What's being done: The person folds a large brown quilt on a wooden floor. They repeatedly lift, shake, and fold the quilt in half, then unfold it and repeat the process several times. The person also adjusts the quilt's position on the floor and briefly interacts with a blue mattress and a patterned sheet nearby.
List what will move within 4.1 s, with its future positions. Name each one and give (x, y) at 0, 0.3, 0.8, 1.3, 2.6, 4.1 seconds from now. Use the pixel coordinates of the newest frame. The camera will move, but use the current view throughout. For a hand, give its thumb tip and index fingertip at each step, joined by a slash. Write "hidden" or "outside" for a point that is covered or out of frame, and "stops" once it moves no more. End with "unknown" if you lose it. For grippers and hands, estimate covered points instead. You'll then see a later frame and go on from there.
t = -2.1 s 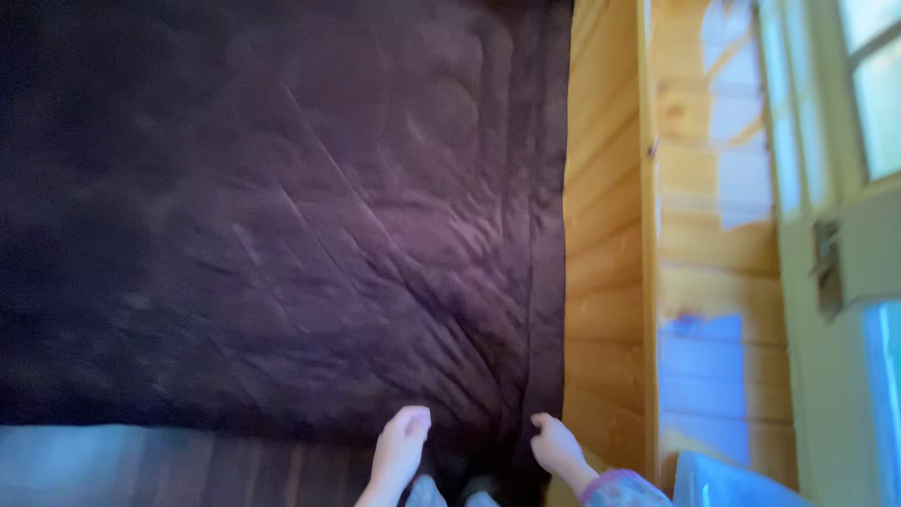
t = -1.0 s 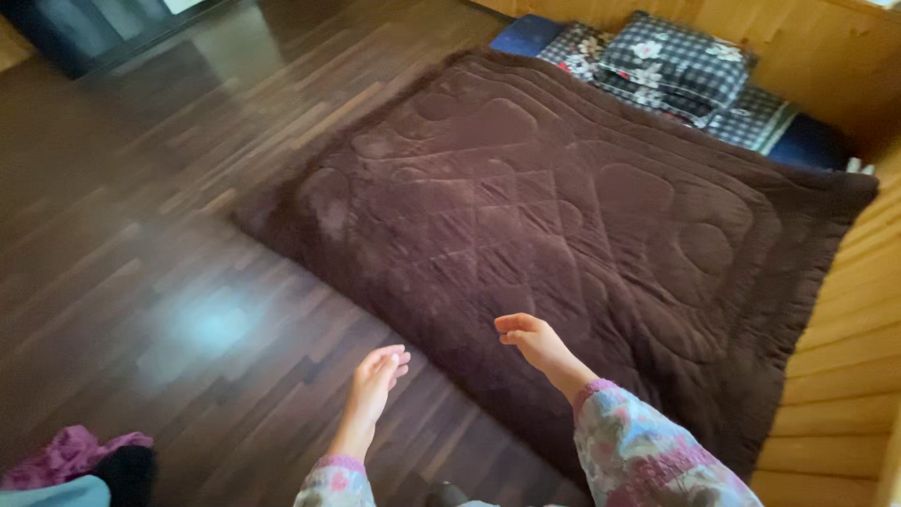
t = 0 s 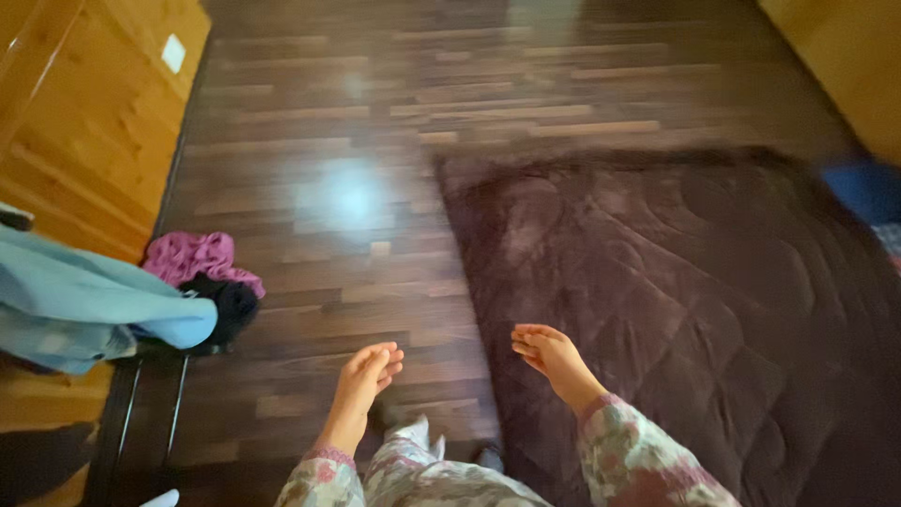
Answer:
left hand: (382, 352)/(393, 348) (326, 348)/(338, 343) (255, 263)/(267, 263) (297, 124)/(306, 128) (414, 2)/(419, 9) (609, 3)/(607, 11)
right hand: (529, 336)/(517, 330) (460, 312)/(452, 311) (404, 244)/(399, 246) (417, 137)/(411, 140) (479, 26)/(474, 30) (556, 86)/(553, 94)

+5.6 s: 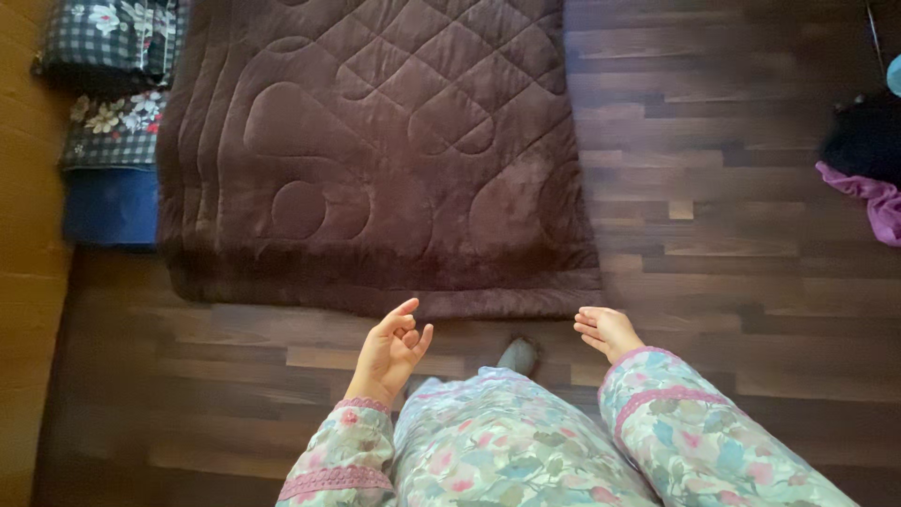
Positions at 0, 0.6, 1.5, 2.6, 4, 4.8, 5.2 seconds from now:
large brown quilt: (373, 120) (373, 120) (373, 120) (373, 120) (466, 97) outside outside
left hand: (410, 317)/(415, 299) (427, 294)/(427, 262) (407, 258)/(417, 252) (466, 274)/(466, 272) (441, 161)/(445, 168) (443, 140)/(441, 167) (438, 117)/(436, 144)
right hand: (586, 308)/(581, 309) (585, 285)/(579, 285) (596, 311)/(589, 308) (589, 265)/(584, 266) (615, 130)/(611, 149) (648, 117)/(660, 156) (646, 95)/(662, 133)

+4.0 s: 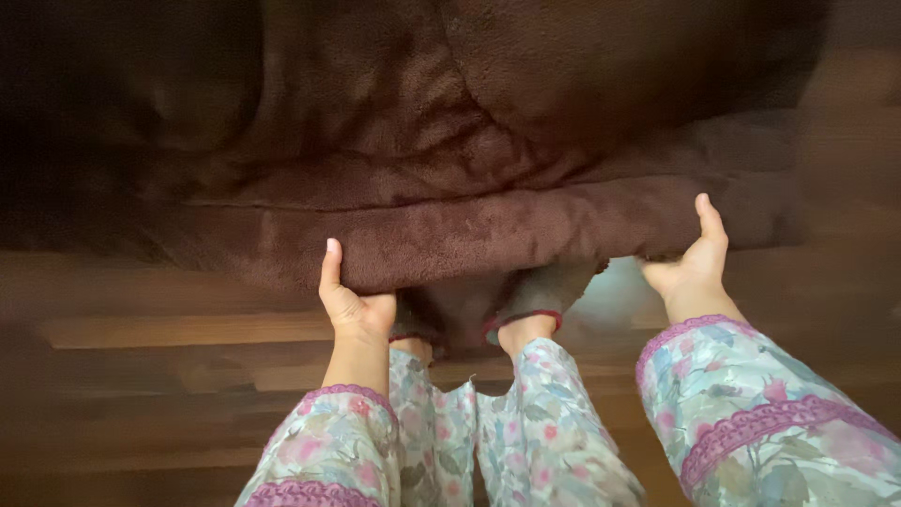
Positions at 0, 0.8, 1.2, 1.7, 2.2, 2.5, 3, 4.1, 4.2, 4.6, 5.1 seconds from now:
large brown quilt: (380, 106) outside outside outside outside outside outside outside stops
left hand: (331, 242)/(349, 228) (323, 221)/(332, 250) (305, 168)/(317, 204) (304, 128)/(330, 161) outside outside outside outside outside outside outside
right hand: (706, 196)/(678, 207) (816, 230)/(790, 283) (847, 192)/(820, 251) (794, 122)/(783, 197) outside unknown

